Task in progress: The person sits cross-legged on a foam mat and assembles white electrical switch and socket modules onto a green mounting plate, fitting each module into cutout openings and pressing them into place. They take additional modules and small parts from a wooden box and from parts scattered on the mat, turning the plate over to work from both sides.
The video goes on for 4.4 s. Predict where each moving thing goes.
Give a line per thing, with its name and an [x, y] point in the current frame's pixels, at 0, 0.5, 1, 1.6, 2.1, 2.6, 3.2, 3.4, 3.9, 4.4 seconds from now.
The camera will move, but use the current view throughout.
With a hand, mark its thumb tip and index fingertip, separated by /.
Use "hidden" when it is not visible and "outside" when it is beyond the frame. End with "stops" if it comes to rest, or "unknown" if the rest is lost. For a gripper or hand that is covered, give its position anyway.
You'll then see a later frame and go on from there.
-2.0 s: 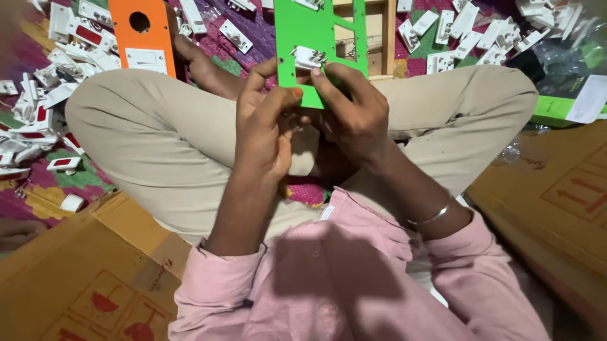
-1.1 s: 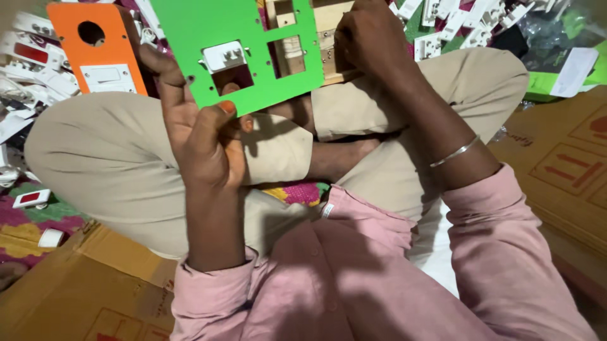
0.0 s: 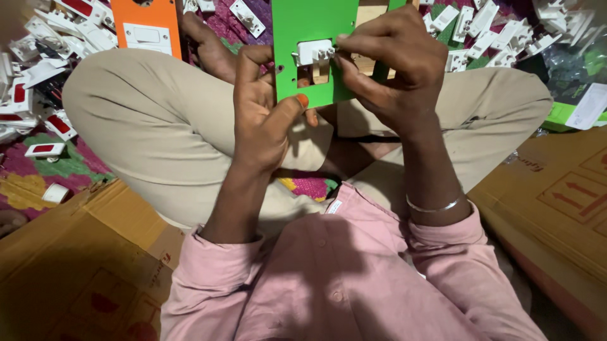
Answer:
green mounting plate: [321, 33] [311, 44] [317, 47] [319, 42] [321, 38] [279, 42] [325, 32] [329, 43] [301, 40] [309, 40]
left hand: [302, 95]/[282, 59] [299, 98]/[281, 66] [303, 102]/[283, 67] [308, 99]/[286, 68] [308, 97]/[285, 63] [264, 89]/[233, 46] [297, 85]/[274, 45] [302, 90]/[277, 50] [310, 94]/[291, 57] [313, 100]/[294, 67]
right hand: [340, 55]/[346, 38] [334, 62]/[333, 47] [327, 82]/[348, 52] [331, 85]/[357, 58] [329, 90]/[352, 53] unknown

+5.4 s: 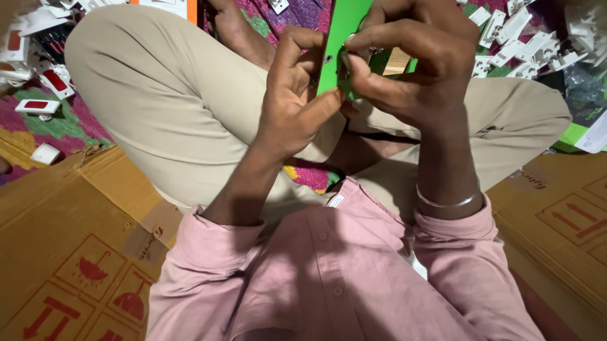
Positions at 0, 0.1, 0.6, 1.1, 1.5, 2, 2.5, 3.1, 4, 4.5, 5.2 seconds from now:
green mounting plate: [347, 24] [352, 21] [355, 20] [354, 26] [353, 28] [360, 29] [398, 72] [404, 72] [403, 70] [404, 71] [400, 67]
left hand: [339, 90]/[326, 53] [341, 88]/[328, 48] [340, 90]/[328, 49] [343, 90]/[330, 52] [341, 91]/[328, 52] [335, 84]/[329, 45] [362, 29]/[367, 34] [360, 44]/[368, 32] [362, 46]/[368, 32] [361, 49]/[369, 33] [355, 51]/[368, 40]
right hand: [356, 55]/[361, 40] [360, 51]/[367, 42] [357, 61]/[359, 55] [366, 52]/[364, 41] [354, 59]/[367, 42] [349, 69]/[359, 31] [373, 63]/[394, 19] [369, 83]/[402, 29] [362, 87]/[400, 34] [359, 92]/[400, 37] [354, 109]/[390, 38]

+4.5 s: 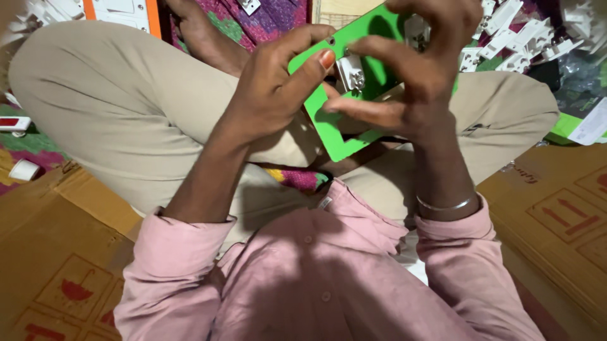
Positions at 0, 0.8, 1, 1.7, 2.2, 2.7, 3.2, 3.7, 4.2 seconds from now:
green mounting plate: [375, 78] [370, 75] [369, 84] [365, 24] [403, 32] outside [324, 21] [320, 42] [349, 45]
white rocker switch module: hidden hidden hidden hidden hidden hidden [543, 12] [505, 132] [463, 149]
left hand: [326, 57]/[336, 37] [321, 59]/[336, 44] [321, 67]/[334, 49] [323, 63]/[328, 32] [311, 87]/[324, 4] [196, 26]/outside [235, 56]/[253, 3] [233, 82]/[253, 31] [265, 92]/[267, 35]
right hand: [329, 101]/[367, 42] [323, 122]/[356, 45] [321, 122]/[355, 55] [538, 2]/[496, 3] [481, 39]/[466, 37] unknown

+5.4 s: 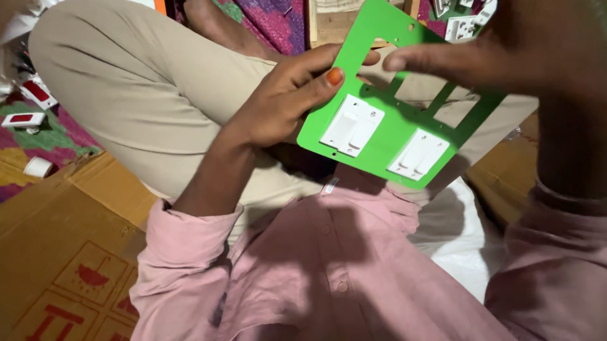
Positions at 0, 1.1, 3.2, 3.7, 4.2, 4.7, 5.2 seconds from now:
green mounting plate: [398, 104] [361, 75] [263, 115] [267, 101] [280, 69] [304, 74] [308, 60]
white rocker switch module: [342, 122] [359, 35] hidden hidden [254, 29] [299, 34] [308, 16]
left hand: [337, 76]/[367, 63] [336, 24]/outside [204, 69]/[196, 56] [217, 56]/[209, 39] [235, 38]/[229, 12] [281, 33]/[279, 0] [295, 16]/outside
right hand: [399, 67]/[415, 3] [383, 50]/[411, 24] unknown

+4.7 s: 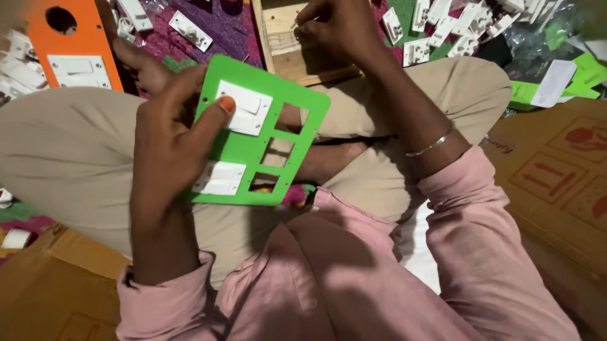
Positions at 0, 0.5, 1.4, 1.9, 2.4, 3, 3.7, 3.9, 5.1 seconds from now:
green mounting plate: [256, 134] [259, 119] [268, 132] [248, 116] [247, 113] [257, 123] [265, 118] [262, 118] [283, 118]
white rocker switch module: [246, 99] [252, 80] [272, 89] [227, 71] [229, 73] [249, 75] [261, 76] [260, 77] [290, 72]
left hand: [226, 103]/[221, 69] [239, 84]/[230, 51] [259, 102]/[250, 62] [208, 85]/[207, 45] [210, 81]/[211, 49] [230, 87]/[224, 57] [239, 89]/[231, 58] [240, 93]/[234, 60] [260, 66]/[239, 31]
right hand: [303, 28]/[303, 19] [336, 35]/[338, 22] [275, 96]/[283, 82] unknown

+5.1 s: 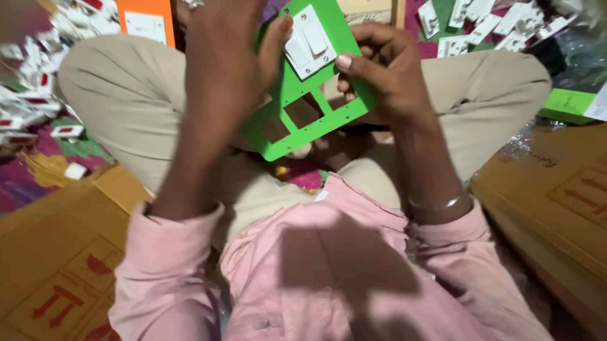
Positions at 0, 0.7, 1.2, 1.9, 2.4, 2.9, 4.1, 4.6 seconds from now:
green mounting plate: [303, 81] [341, 25] [318, 17] [236, 3] [262, 13] [267, 18] [291, 16] outside
white rocker switch module: [315, 35] [304, 34] [297, 33] [212, 11] [236, 23] [244, 30] [283, 54] [274, 56]
left hand: [287, 24]/outside [334, 79]/[332, 7] [283, 46]/[271, 22] [207, 38]/[188, 18] [229, 52]/[210, 19] [238, 59]/[210, 14] [279, 78]/[261, 56] [274, 77]/[258, 59]
right hand: [343, 58]/[337, 41] [343, 72]/[358, 40] [301, 84]/[305, 51] [371, 32]/[375, 25] [378, 32]/[377, 29] [370, 29]/[377, 27] [304, 55]/[302, 40] [297, 61]/[297, 44]

